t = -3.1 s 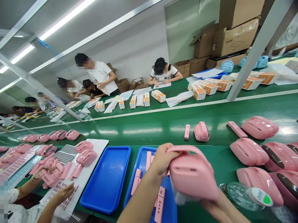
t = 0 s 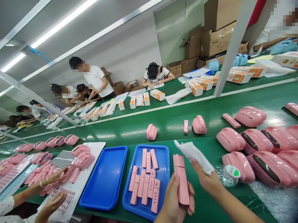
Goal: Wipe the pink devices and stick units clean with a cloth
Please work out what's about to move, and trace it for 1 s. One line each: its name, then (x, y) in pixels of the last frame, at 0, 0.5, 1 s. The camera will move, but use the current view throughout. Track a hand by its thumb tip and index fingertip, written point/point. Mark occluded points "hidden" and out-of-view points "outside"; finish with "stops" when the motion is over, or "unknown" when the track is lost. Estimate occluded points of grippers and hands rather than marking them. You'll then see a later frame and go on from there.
pink stick unit: (181, 179) (184, 183) (181, 186)
white cloth: (195, 155) (209, 154) (205, 192)
left hand: (177, 173)/(189, 183) (177, 172)/(193, 196) (183, 183)/(187, 187)
right hand: (188, 159)/(183, 150) (209, 159)/(203, 150) (205, 201)/(194, 190)

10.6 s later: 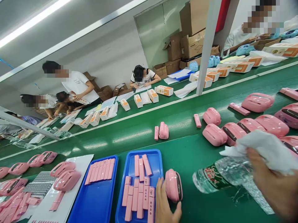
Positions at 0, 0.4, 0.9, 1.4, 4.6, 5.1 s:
pink speaker with handle: (173, 185) (173, 182) (179, 188) hidden (174, 175) (162, 168)
white cloth: (265, 151) (213, 176) (183, 167) (182, 169) hidden (186, 147)
clear plastic bottle: (223, 174) (221, 173) (218, 172) stops
left hand: (176, 205)/(165, 182) (175, 183)/(168, 167) (172, 180)/(171, 162) unknown
right hand: (243, 155)/(250, 146) (218, 170)/(211, 163) (187, 177)/(177, 155) (180, 185)/(165, 162) unknown

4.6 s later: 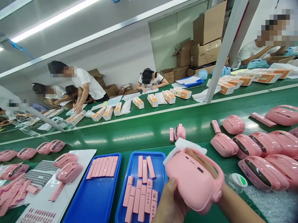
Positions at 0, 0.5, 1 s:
pink speaker with handle: (193, 178) (178, 170) (168, 163)
white cloth: hidden (204, 152) (194, 169)
left hand: (175, 177)/(184, 168) (185, 187)/(162, 165) (169, 177)/(154, 158)

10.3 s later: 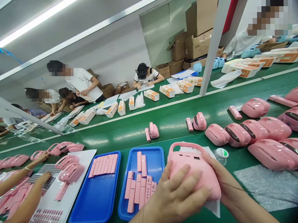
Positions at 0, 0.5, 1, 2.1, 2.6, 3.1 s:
pink speaker with handle: (193, 173) (197, 180) (183, 172) (184, 175) (163, 161) hidden
white cloth: (212, 201) (205, 148) (202, 167) (196, 157) (172, 184) (191, 182)
left hand: (200, 203)/(201, 183) (195, 189)/(184, 164) unknown
right hand: (198, 152)/(185, 145) (203, 154)/(193, 152) (196, 183)/(191, 159) (189, 156)/(180, 156) (169, 195)/(159, 177) (191, 194)/(183, 166)

